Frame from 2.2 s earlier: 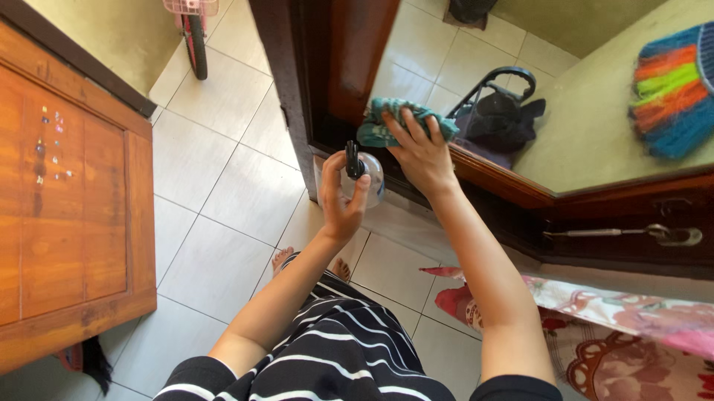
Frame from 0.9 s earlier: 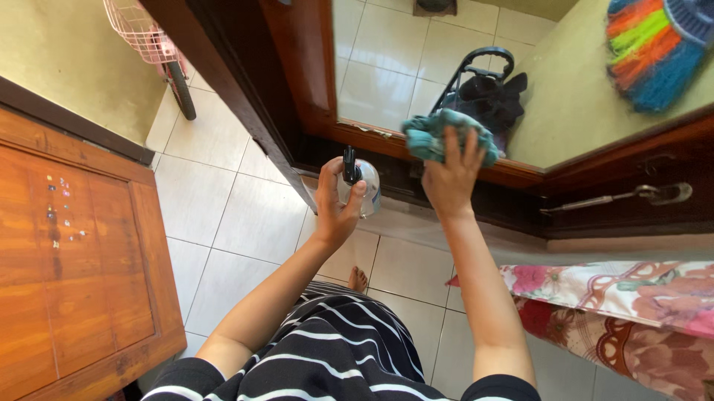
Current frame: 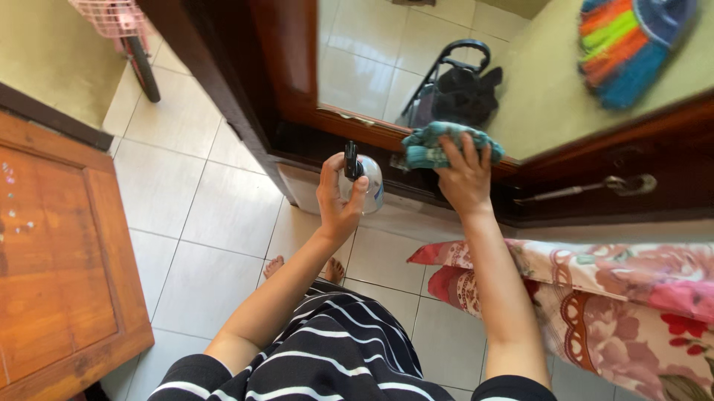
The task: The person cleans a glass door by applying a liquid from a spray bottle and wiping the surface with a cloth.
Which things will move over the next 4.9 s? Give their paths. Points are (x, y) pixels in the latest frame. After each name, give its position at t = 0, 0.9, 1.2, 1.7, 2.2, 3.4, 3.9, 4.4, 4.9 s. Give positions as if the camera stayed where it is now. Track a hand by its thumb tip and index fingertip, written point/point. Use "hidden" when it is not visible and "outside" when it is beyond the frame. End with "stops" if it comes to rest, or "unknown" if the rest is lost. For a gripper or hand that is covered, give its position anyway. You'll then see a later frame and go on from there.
clear spray bottle with black nozzle: (360, 182) (394, 196) (409, 195) (420, 205) (383, 207) (267, 206) (303, 210) (374, 217) outside
teal cleaning cloth: (450, 146) (432, 123) (544, 143) (514, 170) (446, 187) (331, 192) stops
left hand: (364, 176)/(351, 159) (394, 187)/(385, 166) (410, 186)/(400, 164) (422, 196)/(411, 174) (383, 195)/(371, 175) (270, 197)/(252, 176) (315, 225)/(294, 183) (373, 239)/(379, 174) (541, 216)/(694, 71)
right hand: (440, 164)/(434, 161) (415, 139)/(413, 133) (509, 152)/(518, 139) (490, 180)/(503, 163) (446, 201)/(447, 172) (301, 202)/(303, 156) (295, 224)/(315, 166) (398, 197)/(443, 151) unknown

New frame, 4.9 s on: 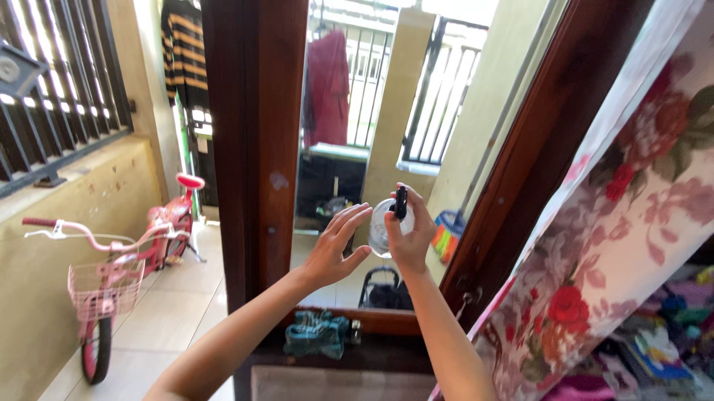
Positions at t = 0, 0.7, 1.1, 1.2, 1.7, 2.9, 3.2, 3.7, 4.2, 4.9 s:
clear spray bottle with black nozzle: (388, 225) (456, 58) outside outside outside (495, 6) (512, 22) (510, 82) (490, 109) (409, 114)
left hand: (372, 249)/(369, 209) (412, 120)/(413, 46) (438, 56)/outside (434, 47)/outside (415, 26)/outside (483, 61)/outside (496, 76)/(485, 3) (500, 127)/(487, 53) (478, 155)/(469, 87) (410, 160)/(393, 99)
right hand: (388, 209)/(402, 186) (462, 14)/outside outside outside outside outside outside (551, 24)/(554, 29) (523, 64)/(530, 54) (416, 80)/(425, 62)

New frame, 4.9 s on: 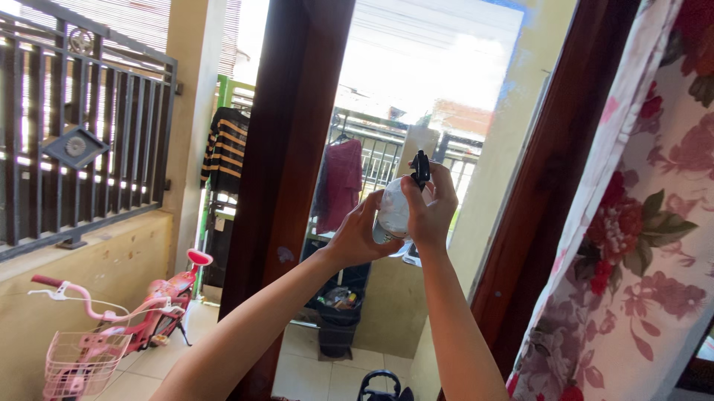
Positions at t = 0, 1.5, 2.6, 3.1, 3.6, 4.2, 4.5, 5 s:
clear spray bottle with black nozzle: (400, 205) (427, 294) (411, 352) (367, 365) outside outside outside outside
left hand: (401, 244)/(388, 192) (431, 326)/(415, 277) (410, 385)/(396, 336) (377, 399)/(356, 352) outside/(350, 388) outside outside outside
right hand: (405, 179)/(412, 166) (439, 268)/(446, 262) (427, 331)/(434, 318) (369, 342)/(374, 328) (360, 376)/(365, 365) outside outside outside

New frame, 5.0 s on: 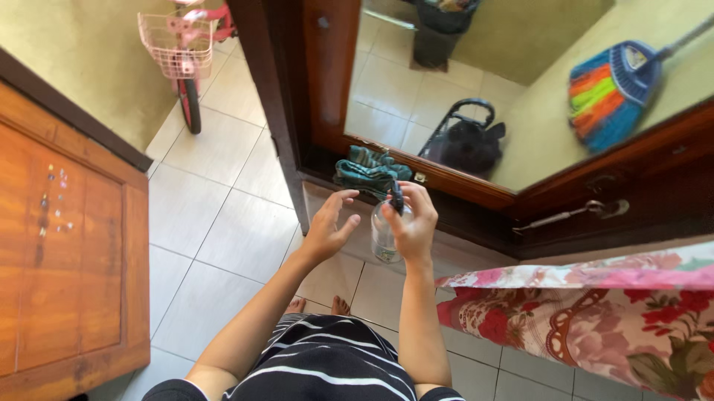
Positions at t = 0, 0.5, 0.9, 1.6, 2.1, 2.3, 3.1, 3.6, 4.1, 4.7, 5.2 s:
clear spray bottle with black nozzle: (387, 226) (429, 247) (425, 246) (308, 191) (317, 153) (324, 149) (318, 138) (315, 136) (315, 136) (315, 136) hidden
teal cleaning cloth: (369, 173) (369, 173) (369, 173) (369, 173) (376, 168) (386, 171) (382, 176) (389, 153) (474, 81) outside hidden
left hand: (357, 218)/(355, 191) (375, 226)/(375, 202) (420, 280)/(416, 225) (325, 213)/(290, 177) (330, 176)/(298, 142) (336, 169)/(304, 137) (317, 174)/(334, 153) (327, 179)/(330, 152) (371, 130)/(386, 95) outside unknown
right hand: (386, 199)/(393, 191) (436, 217)/(444, 207) (444, 224)/(455, 208) (349, 190)/(354, 156) (375, 183)/(385, 163) (378, 182)/(396, 168) (368, 184)/(393, 172) (374, 162)/(399, 151) (450, 95)/(509, 75) outside unknown

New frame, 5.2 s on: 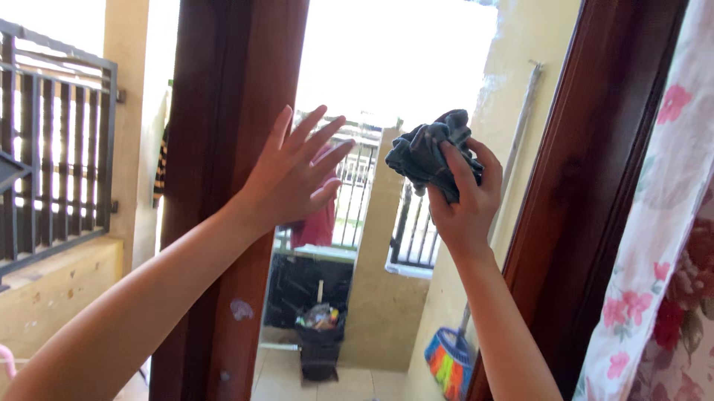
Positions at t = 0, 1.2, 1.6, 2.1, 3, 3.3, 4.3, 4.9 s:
teal cleaning cloth: (433, 155) outside outside outside outside outside outside outside
left hand: (337, 182)/(347, 143) (315, 26)/outside (306, 13)/outside (305, 14)/outside outside outside outside outside
right hand: (435, 179)/(446, 146) outside outside outside outside outside outside outside

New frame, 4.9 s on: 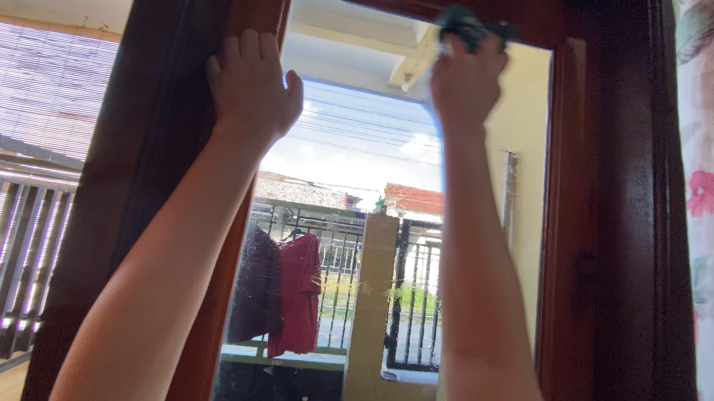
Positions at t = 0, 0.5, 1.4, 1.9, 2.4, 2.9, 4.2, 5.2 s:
teal cleaning cloth: (471, 31) (537, 56) (535, 52) (529, 85) (531, 107) (461, 84) (421, 69) (469, 84)
left hand: (290, 75)/(265, 47) (284, 72)/(262, 58) (278, 80)/(260, 54) (284, 76)/(261, 56) (281, 84)/(264, 51) (272, 86)/(263, 52) (247, 102)/(253, 53) (249, 120)/(251, 65)
right hand: (445, 58)/(448, 39) (518, 72)/(519, 53) (524, 68)/(519, 43) (520, 109)/(519, 87) (518, 133)/(515, 111) (443, 112)/(443, 88) (404, 100)/(401, 80) (453, 109)/(454, 89)

